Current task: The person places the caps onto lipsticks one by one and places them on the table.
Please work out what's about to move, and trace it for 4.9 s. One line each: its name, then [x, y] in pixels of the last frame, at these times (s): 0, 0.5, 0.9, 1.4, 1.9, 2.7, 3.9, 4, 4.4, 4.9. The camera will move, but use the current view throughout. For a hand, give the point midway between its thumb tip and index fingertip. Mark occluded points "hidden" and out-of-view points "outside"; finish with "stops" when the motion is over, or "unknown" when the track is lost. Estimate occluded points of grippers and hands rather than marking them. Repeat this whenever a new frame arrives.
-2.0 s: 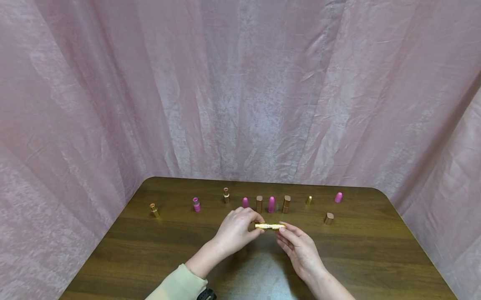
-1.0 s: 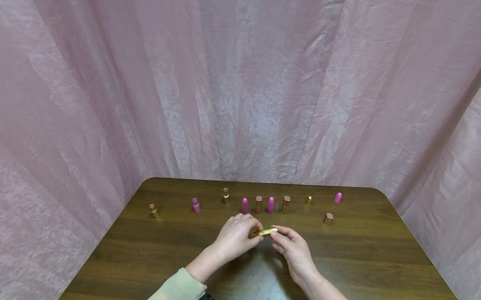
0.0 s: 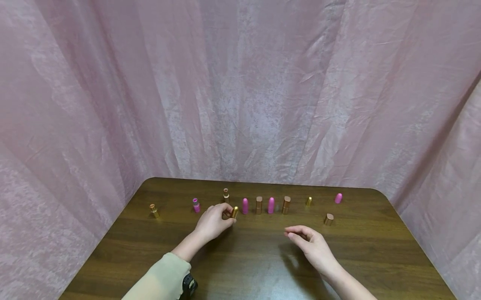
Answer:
left hand: [232, 217] [229, 210] [229, 209] [229, 209] [224, 211] [246, 240] [295, 267] [296, 267] [294, 267] [292, 266]
right hand: [284, 231] [298, 236] [301, 237] [301, 238] [316, 235] [338, 229] [342, 201] [341, 200] [338, 197] [334, 197]

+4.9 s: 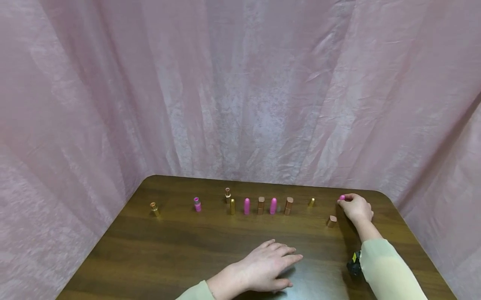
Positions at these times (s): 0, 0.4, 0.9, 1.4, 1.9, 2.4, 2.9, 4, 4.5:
pink lipstick cap: [342, 198] [346, 197] [345, 199] [332, 206] [319, 222] [316, 226] stops
pink lipstick base: [198, 205] [198, 205] [198, 205] [198, 205] [198, 205] [198, 205] [198, 205] [199, 204] [208, 207]
left hand: [294, 269] [289, 265] [280, 259] [269, 255] [242, 241] [195, 211] [195, 205] [197, 206] [206, 210]
right hand: [337, 198] [340, 197] [339, 197] [326, 205] [315, 220] [311, 224] stops

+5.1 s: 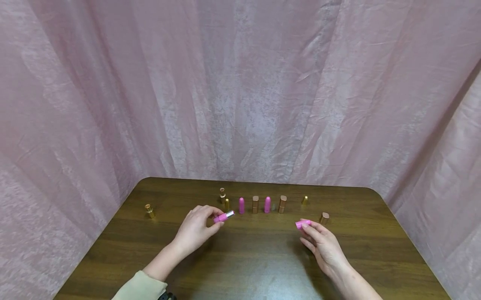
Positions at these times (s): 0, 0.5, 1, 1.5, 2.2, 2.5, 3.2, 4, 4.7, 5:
pink lipstick cap: [303, 223] [289, 224] [283, 224] [278, 225] [272, 227] [271, 228] [268, 231] [229, 218] [210, 203] [212, 202]
pink lipstick base: [222, 217] [242, 223] [254, 225] [257, 227] [257, 228] [257, 228] [255, 231] [225, 223] [210, 209] [213, 209]
left hand: [221, 220] [241, 224] [252, 226] [254, 227] [256, 229] [256, 229] [256, 232] [225, 225] [209, 209] [212, 208]
right hand: [298, 222] [285, 222] [279, 222] [274, 224] [269, 225] [268, 226] [266, 230] [276, 226] [293, 231] [294, 231]

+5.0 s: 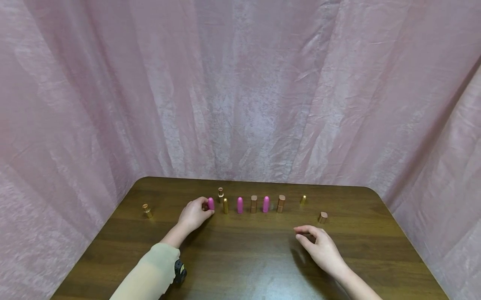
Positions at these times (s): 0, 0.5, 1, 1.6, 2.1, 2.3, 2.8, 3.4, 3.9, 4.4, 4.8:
left hand: [210, 208] [211, 209] [198, 199] [224, 212] [253, 237] [263, 244] [270, 252] [262, 239] [226, 193] [214, 187] [208, 185]
right hand: [292, 231] [294, 232] [319, 221] [336, 215] [329, 216] [325, 217] [320, 215] [318, 217] [319, 215] [317, 210] [321, 213]

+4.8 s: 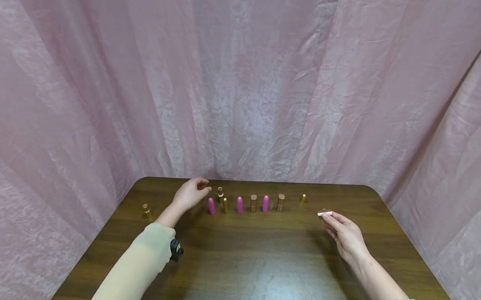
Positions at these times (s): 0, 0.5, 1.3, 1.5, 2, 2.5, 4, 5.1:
copper square lipstick cap: [325, 213] [324, 215] [326, 216] [326, 217] [323, 217] [319, 219] [305, 225] [280, 230]
copper square lipstick base: [220, 195] [221, 194] [221, 186] [220, 177] [229, 219] [233, 241] [246, 232] [257, 230]
left hand: [208, 185] [217, 188] [218, 192] [218, 183] [227, 223] [232, 244] [240, 235] [253, 232]
right hand: [320, 212] [318, 213] [320, 215] [319, 215] [320, 215] [316, 219] [303, 224] [278, 228]

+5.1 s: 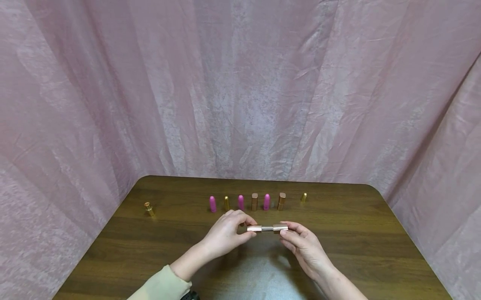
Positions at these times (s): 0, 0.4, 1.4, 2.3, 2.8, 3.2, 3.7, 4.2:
copper square lipstick cap: [280, 228] [275, 228] [263, 233] [200, 201] stops
copper square lipstick base: [258, 228] [258, 230] [251, 235] [200, 208] stops
left hand: [253, 230] [256, 232] [254, 235] [198, 208] [198, 207] [197, 203] [197, 193] [237, 226]
right hand: [278, 227] [273, 228] [264, 231] [294, 229] [299, 232] [301, 231] [314, 218] [318, 205]

